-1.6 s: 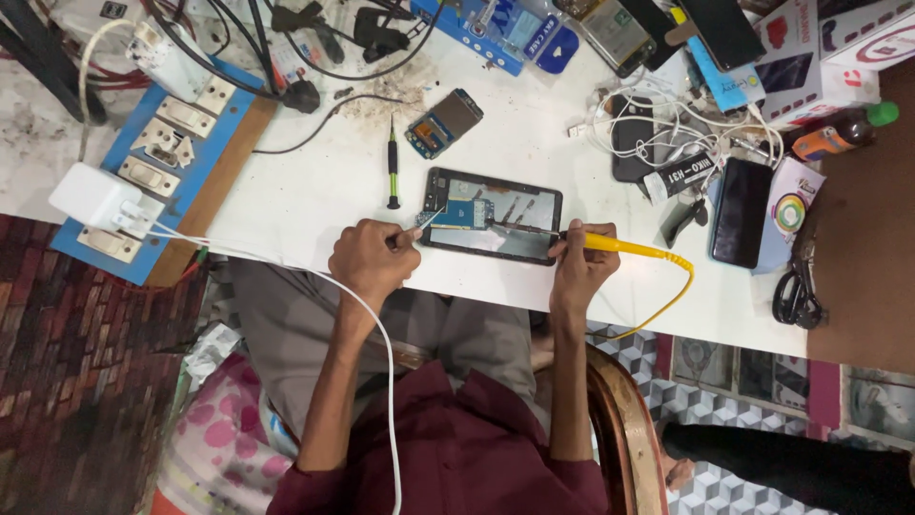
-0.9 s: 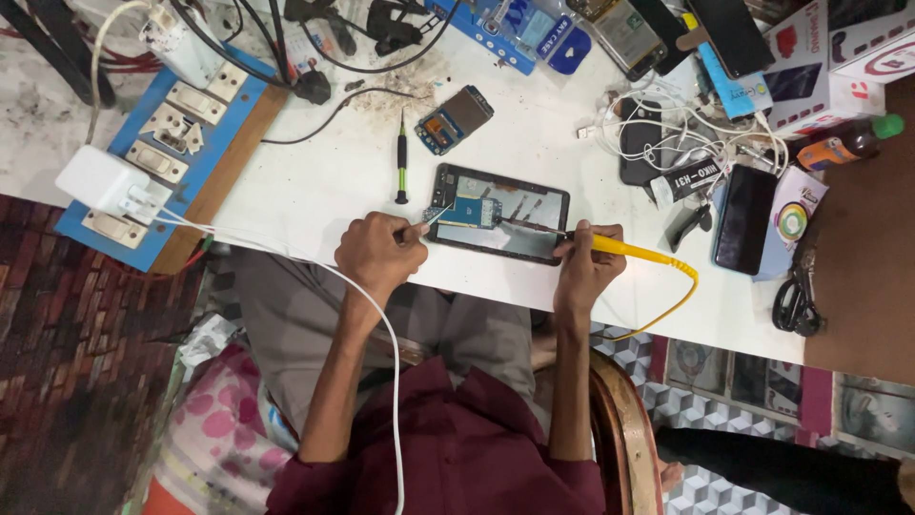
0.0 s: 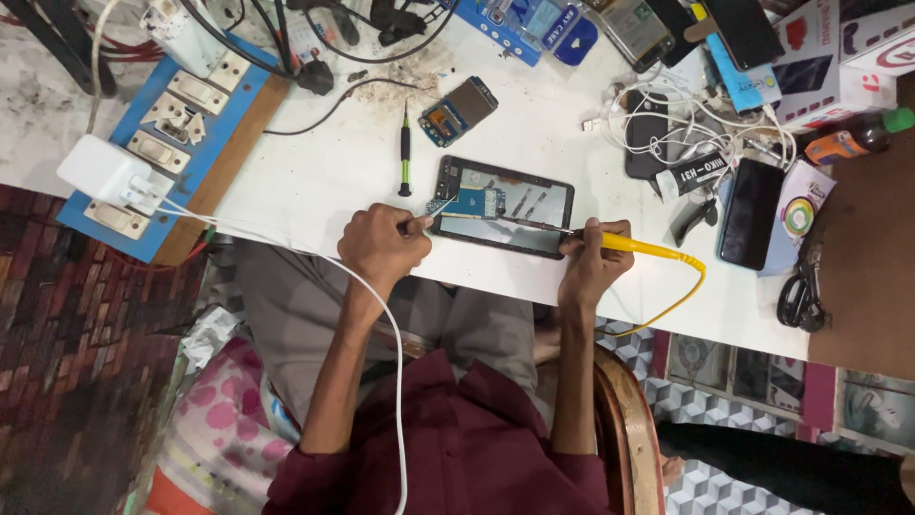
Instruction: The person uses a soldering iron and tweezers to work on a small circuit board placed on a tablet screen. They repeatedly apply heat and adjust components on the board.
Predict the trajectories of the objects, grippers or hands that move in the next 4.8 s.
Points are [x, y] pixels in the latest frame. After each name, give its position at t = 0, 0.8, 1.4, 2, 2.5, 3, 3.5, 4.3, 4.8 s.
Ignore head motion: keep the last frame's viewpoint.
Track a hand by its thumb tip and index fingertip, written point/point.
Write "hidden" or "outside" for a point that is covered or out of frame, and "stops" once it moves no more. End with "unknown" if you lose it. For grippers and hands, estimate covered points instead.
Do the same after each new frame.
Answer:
right hand: [594, 220]/[595, 234] [584, 214]/[586, 227] [584, 209]/[582, 218] [591, 211]/[589, 228] stops

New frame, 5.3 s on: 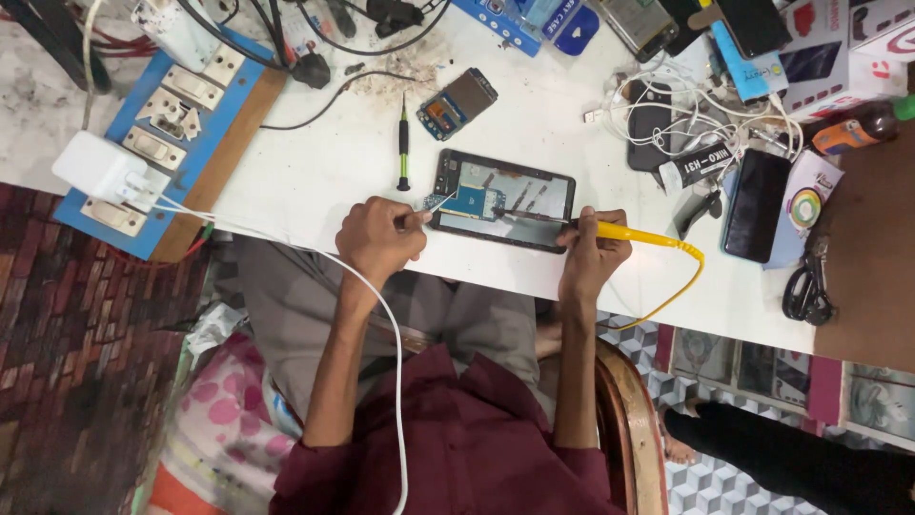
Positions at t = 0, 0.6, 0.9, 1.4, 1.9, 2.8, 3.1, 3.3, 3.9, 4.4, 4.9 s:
yellow soldering iron: [608, 230] [607, 233] [601, 233] [593, 217] [611, 232] [601, 243] [604, 244] [603, 245] [593, 212] [622, 227] [610, 238]
right hand: [589, 209]/[588, 223] [588, 213]/[588, 227] [582, 212]/[585, 232] [564, 193]/[577, 220] [600, 208]/[594, 228] [587, 218]/[590, 237] [588, 221]/[592, 240] [587, 221]/[590, 242] [557, 186]/[577, 218] [613, 200]/[606, 223] [595, 212]/[594, 235]

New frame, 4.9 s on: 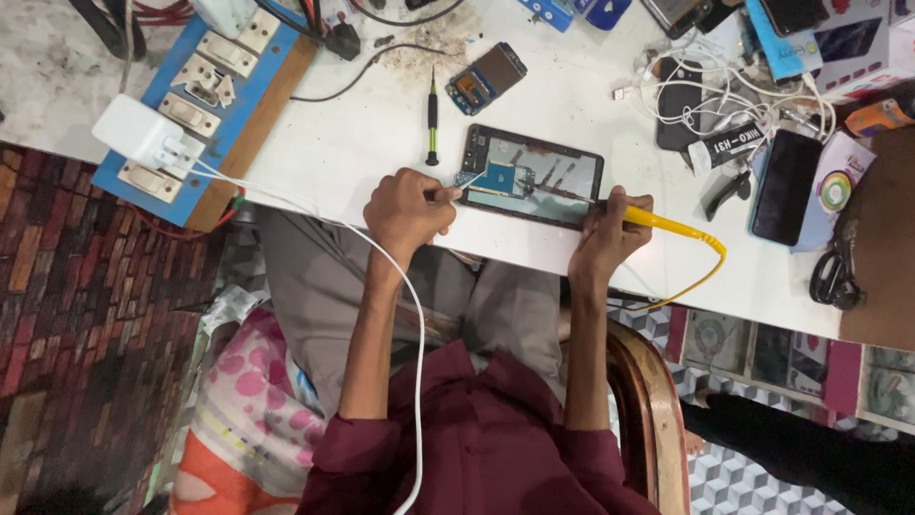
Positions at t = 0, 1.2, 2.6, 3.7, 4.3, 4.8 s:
yellow soldering iron: [635, 215] [630, 197] [642, 209] [630, 198] [611, 156] [645, 198]
right hand: [620, 187]/[618, 211] [610, 171]/[614, 195] [633, 185]/[625, 204] [614, 170]/[611, 193] [575, 133]/[588, 164] [637, 172]/[629, 191]

